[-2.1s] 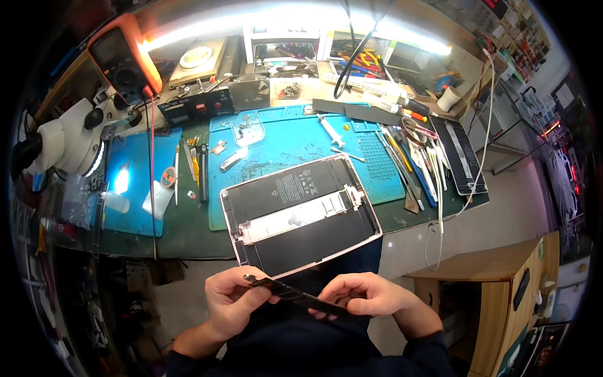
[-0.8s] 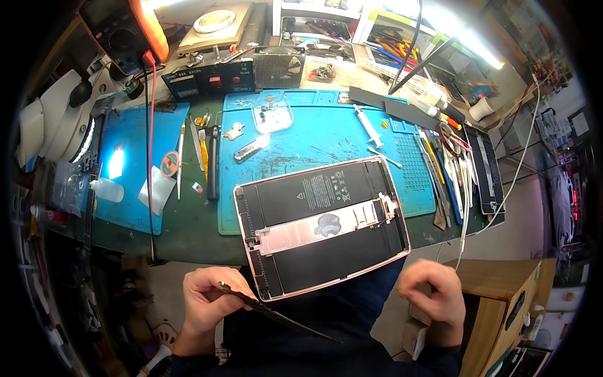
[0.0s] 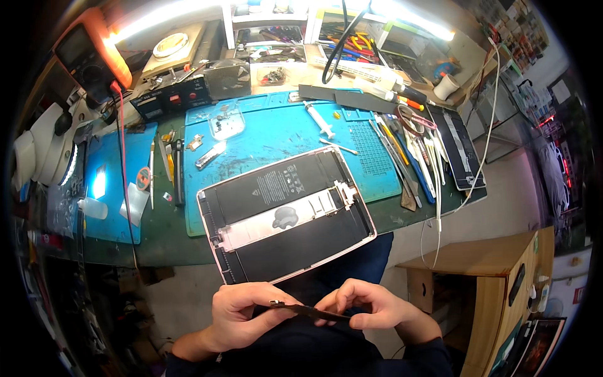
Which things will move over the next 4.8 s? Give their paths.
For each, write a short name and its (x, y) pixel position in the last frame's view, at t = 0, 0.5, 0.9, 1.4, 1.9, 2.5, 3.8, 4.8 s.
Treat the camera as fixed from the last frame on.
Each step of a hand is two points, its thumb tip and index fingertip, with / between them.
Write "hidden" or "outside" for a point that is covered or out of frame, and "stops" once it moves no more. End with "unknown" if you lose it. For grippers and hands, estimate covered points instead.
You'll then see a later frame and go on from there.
long narrow black logic board: (311, 312) (344, 309) (350, 301) (339, 305) (339, 311) (327, 298) (414, 247) (413, 248)
left hand: (289, 312)/(293, 304) (332, 316)/(333, 306) (337, 306)/(341, 296) (326, 313)/(335, 302) (326, 318)/(333, 307) (302, 299)/(306, 291) (283, 232)/(310, 197) (295, 215)/(325, 183)
right hand: (353, 329)/(333, 310) (336, 314)/(341, 303) (349, 304)/(349, 294) (338, 230)/(335, 190) (316, 239)/(308, 194) (350, 312)/(330, 297) (433, 256)/(405, 244) (431, 257)/(407, 244)

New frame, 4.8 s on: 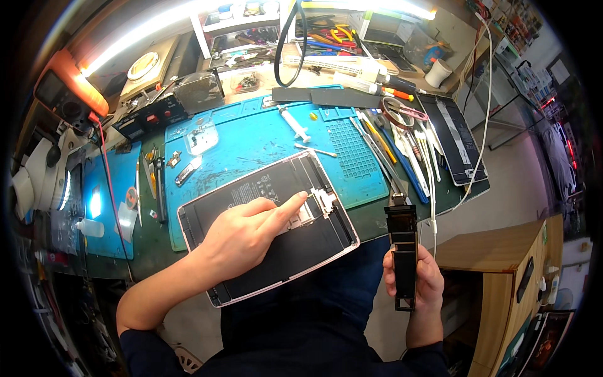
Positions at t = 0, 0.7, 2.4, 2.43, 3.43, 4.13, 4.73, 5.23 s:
left hand: (274, 225)/(300, 192) (274, 212)/(304, 182) (288, 203)/(304, 161) (288, 203)/(304, 161) (295, 205)/(302, 167) (297, 204)/(293, 198) (296, 203)/(288, 195) (286, 185)/(283, 176)

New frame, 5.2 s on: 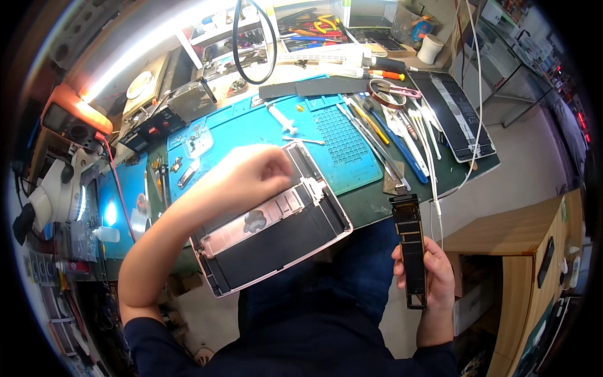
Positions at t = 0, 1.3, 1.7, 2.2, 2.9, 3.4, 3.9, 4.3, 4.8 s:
long narrow black logic board: (412, 250) (437, 244) (406, 230) (305, 221) (289, 223) (303, 188) (289, 204) (259, 219) (250, 220)
rose gold tablet housing with batteries: (263, 220) (232, 243) (264, 224) (266, 217) stops
left hand: (278, 178)/(275, 169) (182, 250)/(197, 229) (255, 260)/(274, 244) (295, 292)/(318, 296) (216, 228)/(206, 234) (210, 231)/(203, 236) (205, 229)/(203, 235) (206, 230)/(205, 236) (198, 231)/(199, 230)
right hand: (430, 253)/(406, 240) (458, 244)/(427, 231) (422, 248)/(400, 215) (332, 242)/(316, 215) (318, 237)/(298, 217) (340, 205)/(323, 181) (323, 215)/(304, 195) (287, 227)/(266, 211) (278, 226)/(259, 212)

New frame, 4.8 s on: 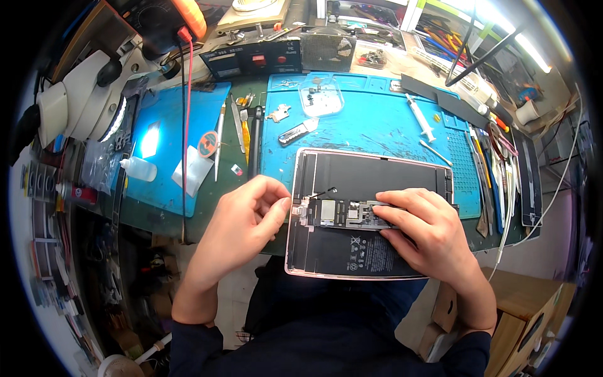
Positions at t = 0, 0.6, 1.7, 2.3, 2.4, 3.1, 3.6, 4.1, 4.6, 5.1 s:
long narrow black logic board: (363, 215) (363, 215) (360, 216) (359, 216) (359, 216) (360, 217) (361, 217) (362, 216) (366, 216) (390, 218)
left hand: (287, 204)/(285, 203) (269, 217)/(270, 207) (277, 224)/(281, 213) (280, 225)/(281, 209) (280, 224)/(281, 209) (296, 245)/(299, 213) (296, 243)/(298, 212) (295, 242)/(296, 213) (287, 241)/(288, 214) (375, 245)/(400, 204)
right hand: (389, 231)/(382, 212) (388, 232)/(381, 210) (385, 233)/(378, 212) (384, 233)/(379, 212) (384, 233)/(378, 212) (382, 234)/(376, 214) (383, 235)/(376, 215) (382, 235)/(374, 217) (427, 226)/(426, 203) (448, 233)/(439, 216)

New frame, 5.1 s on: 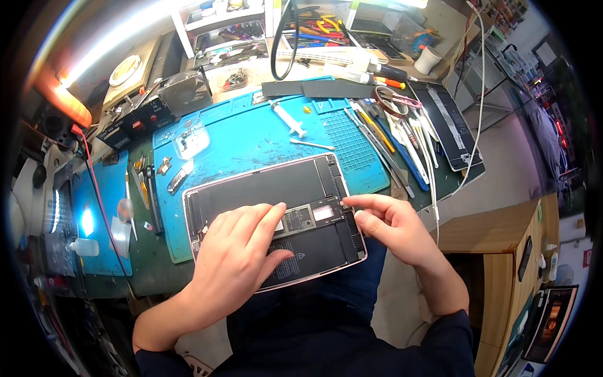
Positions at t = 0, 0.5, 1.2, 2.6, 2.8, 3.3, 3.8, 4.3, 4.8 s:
metal tweezers: (383, 149) (383, 149) (383, 149) (383, 149) (383, 149) (383, 149) (383, 149) (434, 163) (406, 213)
left hand: (280, 253)/(281, 209) (294, 236)/(300, 201) (286, 235)/(297, 195) (310, 229)/(314, 200) (315, 230)/(325, 200) (316, 225)/(329, 202) (314, 226)/(330, 201) (312, 226)/(326, 200) (308, 229)/(331, 203)
right hand: (355, 215)/(344, 201) (358, 216)/(339, 205) (347, 233)/(341, 220) (358, 215)/(334, 206) (360, 215)/(334, 205) (360, 212)/(338, 199) (404, 155)/(406, 152) (430, 157)/(436, 158) (382, 217)/(387, 200)

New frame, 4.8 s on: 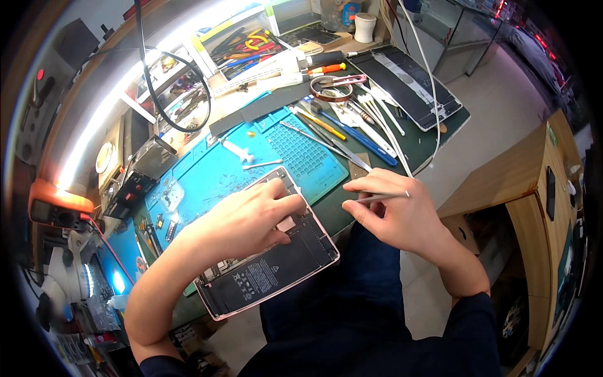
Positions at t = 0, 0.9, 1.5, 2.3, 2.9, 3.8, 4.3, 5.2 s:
metal tweezers: (375, 198) (348, 253) (351, 250) (350, 250) (347, 252) (348, 251) (350, 250) (352, 246)
right hand: (348, 210)/(348, 192) (321, 246)/(319, 228) (322, 246)/(318, 227) (321, 246)/(318, 227) (319, 246)/(315, 228) (319, 244)/(319, 226) (321, 243)/(320, 225) (324, 242)/(324, 226)

